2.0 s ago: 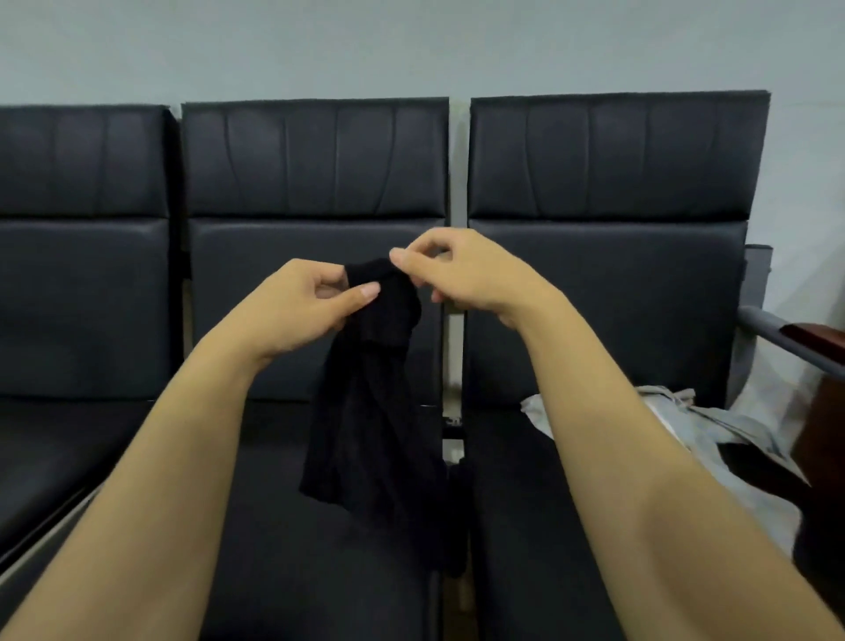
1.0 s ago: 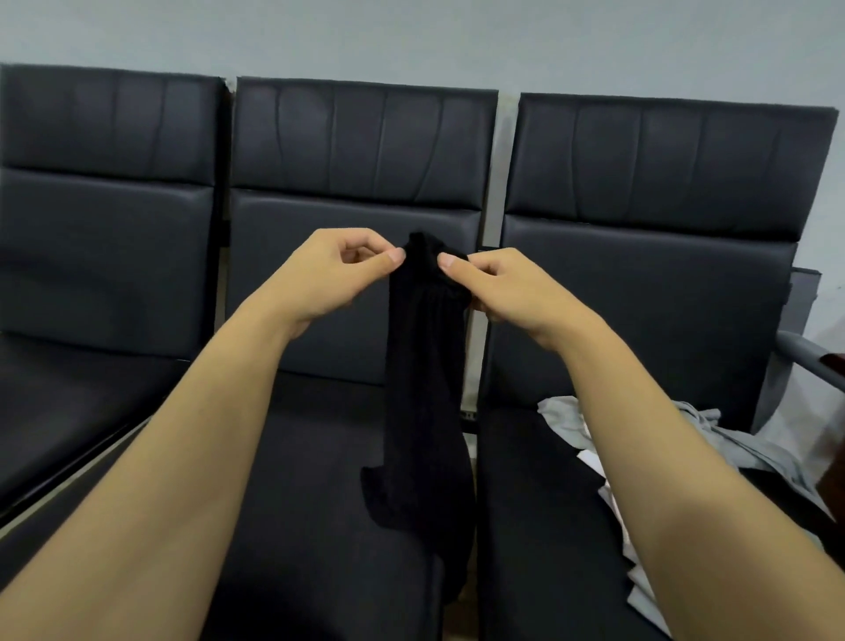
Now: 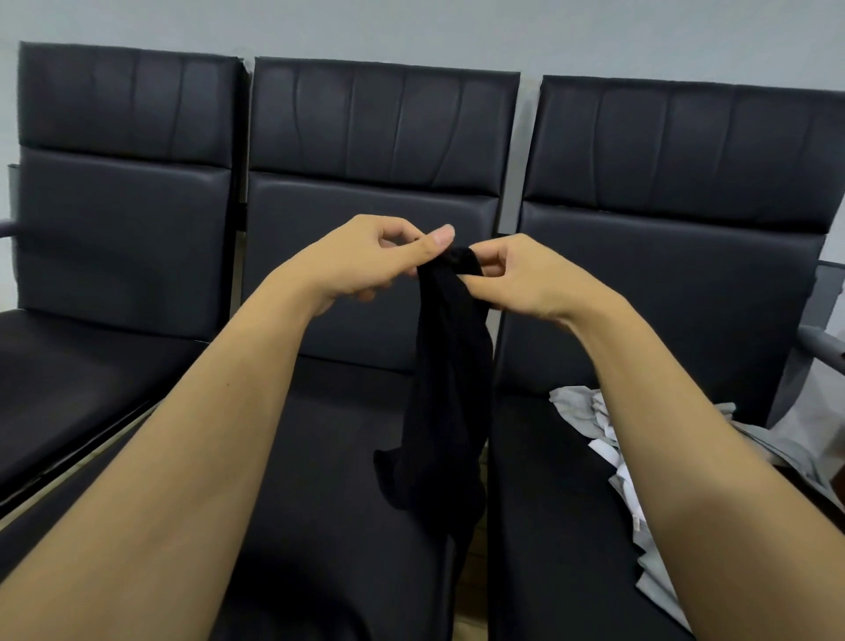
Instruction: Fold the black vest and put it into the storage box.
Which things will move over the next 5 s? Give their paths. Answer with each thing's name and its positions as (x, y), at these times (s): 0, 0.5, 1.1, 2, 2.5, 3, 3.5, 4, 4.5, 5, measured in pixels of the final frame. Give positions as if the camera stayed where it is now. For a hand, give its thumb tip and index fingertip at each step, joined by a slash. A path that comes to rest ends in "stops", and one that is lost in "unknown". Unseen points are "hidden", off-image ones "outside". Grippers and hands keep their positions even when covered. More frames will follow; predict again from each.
black vest: (445, 397) (449, 363) (369, 329) (377, 412) (358, 416) (379, 405) (372, 423) (375, 386) (388, 385) (389, 411)
left hand: (449, 230)/(438, 263) (383, 196)/(373, 203) (199, 126)/(193, 134) (371, 230)/(367, 231) (387, 282)/(385, 277) (331, 228)/(329, 240) (253, 301)/(258, 292) (253, 183)/(251, 206) (291, 157)/(321, 144) (315, 193)/(326, 169)
right hand: (449, 279)/(441, 282) (481, 268)/(480, 268) (540, 223)/(539, 218) (467, 251)/(471, 256) (460, 284)/(472, 293) (463, 293)/(479, 303) (508, 300)/(493, 291) (528, 212)/(507, 210) (548, 165)/(516, 138) (484, 222)/(475, 182)

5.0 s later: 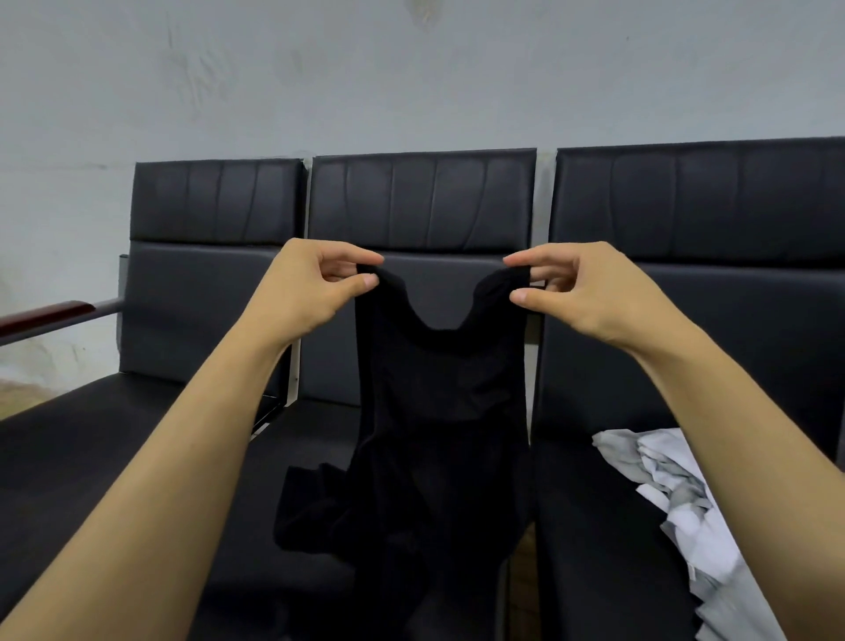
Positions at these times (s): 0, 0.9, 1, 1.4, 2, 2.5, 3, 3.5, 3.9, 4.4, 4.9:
black vest: (440, 456) (437, 224) (454, 181) (501, 198) (466, 367) (472, 404) (470, 391) (487, 416) (489, 406) (499, 421) (480, 437)
left hand: (373, 278)/(381, 259) outside outside outside (452, 197)/(460, 197) (474, 246)/(456, 225) (469, 240)/(465, 252) (490, 297)/(476, 282) (470, 274)/(458, 280) (507, 272)/(506, 286) (492, 273)/(487, 282)
right hand: (511, 293)/(501, 261) outside outside outside (480, 197)/(472, 189) (477, 253)/(458, 234) (473, 263)/(473, 261) (492, 241)/(497, 243) (527, 213)/(528, 215) (513, 211)/(517, 215) (494, 249)/(493, 252)

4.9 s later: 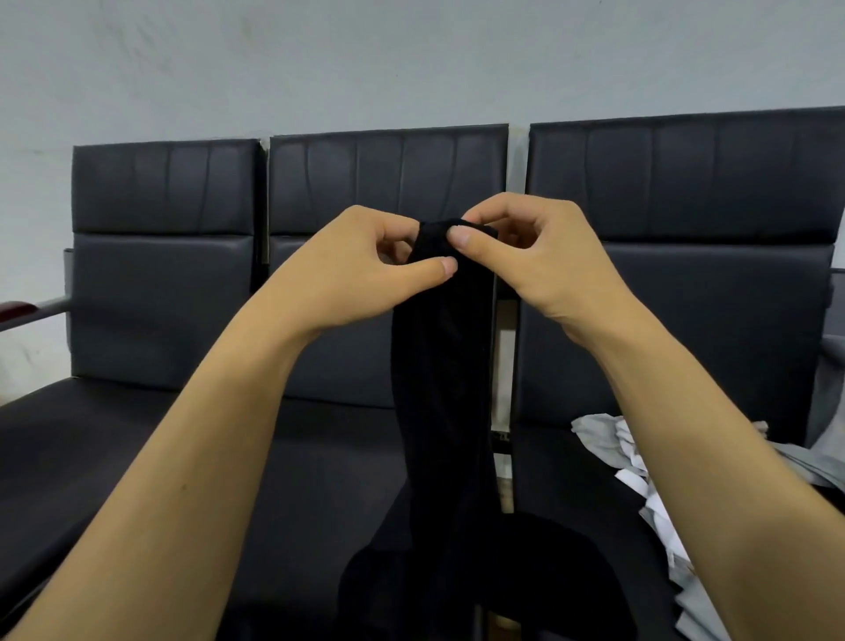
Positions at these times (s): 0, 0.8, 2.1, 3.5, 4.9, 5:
black vest: (446, 443) (438, 456) (404, 440) (424, 335) (421, 334) (413, 342)
left hand: (454, 260)/(450, 270) (433, 253)/(427, 258) (167, 174)/(165, 187) (71, 163)/(72, 180) (149, 196)/(158, 207) (170, 209)/(177, 217)
right hand: (456, 232)/(456, 236) (437, 257)/(432, 243) (425, 409)/(433, 415) (485, 210)/(456, 220) (480, 170)/(448, 174) (472, 181)/(439, 185)

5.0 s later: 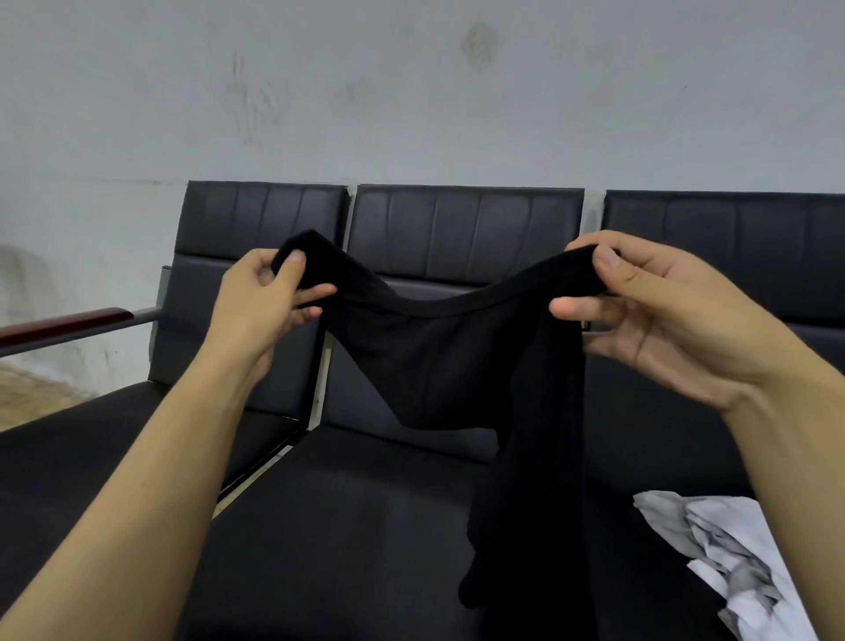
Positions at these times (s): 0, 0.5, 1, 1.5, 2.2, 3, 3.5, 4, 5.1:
black vest: (508, 397) (508, 461) (510, 453) (521, 447) (510, 459) (464, 415) (450, 489) outside (402, 563)
left hand: (295, 250)/(298, 257) (418, 426)/(414, 377) (466, 409)/(462, 393) (461, 391)/(457, 379) (434, 369)/(446, 359) (385, 287)/(392, 275) (374, 427)/(384, 422) outside (341, 484)/(338, 492)
right hand: (596, 257)/(564, 258) (563, 274)/(536, 267) (594, 254)/(574, 242) (589, 261)/(569, 252) (597, 260)/(578, 248) (580, 282)/(576, 263) (534, 410)/(513, 415) outside (450, 482)/(455, 493)

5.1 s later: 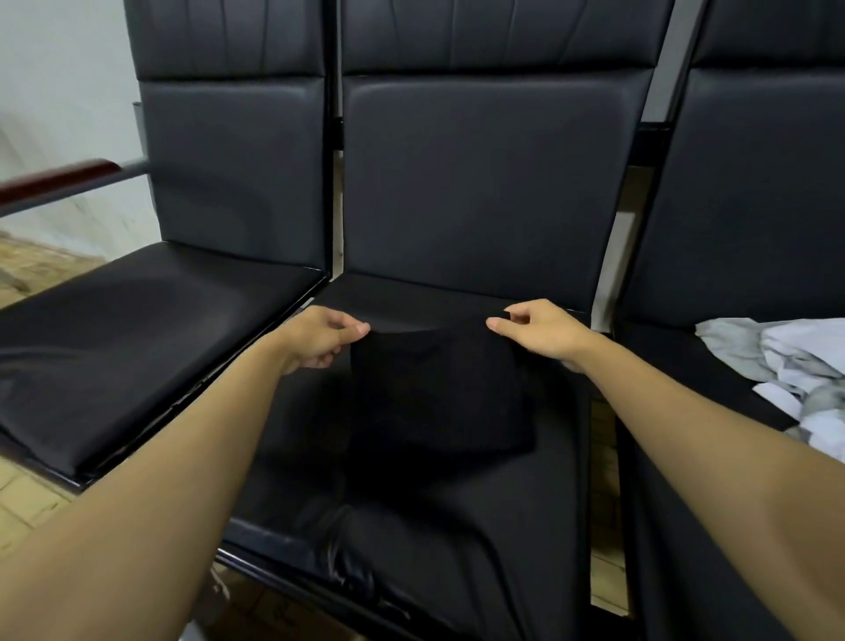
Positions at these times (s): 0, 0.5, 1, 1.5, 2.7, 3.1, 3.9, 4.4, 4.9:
black vest: (440, 394) (429, 402) (440, 402) (432, 380) (431, 406) (423, 422) (35, 584) outside outside
left hand: (369, 324)/(367, 333) (378, 404)/(368, 384) (364, 450)/(379, 438) (350, 358)/(355, 353) (363, 392)/(358, 393) (343, 399)/(348, 401) outside outside (65, 618)/(56, 627)
right hand: (487, 317)/(493, 329) (484, 426)/(477, 393) (508, 420)/(509, 421) (498, 329)/(493, 332) (491, 395)/(498, 385) (493, 404)/(493, 402) (148, 620)/(175, 583) outside outside

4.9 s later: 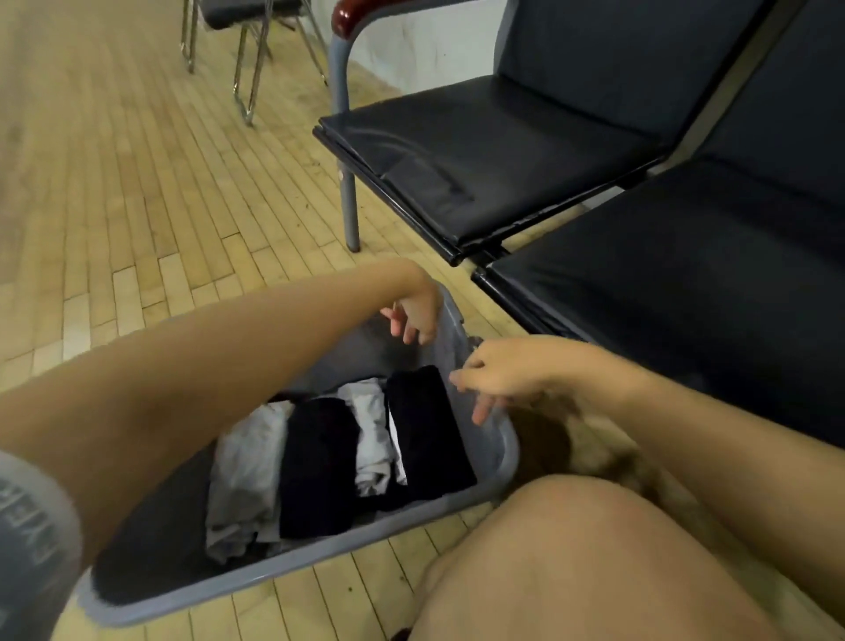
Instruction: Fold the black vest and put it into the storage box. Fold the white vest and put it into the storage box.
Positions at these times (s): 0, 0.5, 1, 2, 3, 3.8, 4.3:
left hand: (424, 339)/(411, 342) (823, 338)/(797, 351) outside outside outside unknown
right hand: (448, 375)/(462, 392) outside outside outside outside unknown

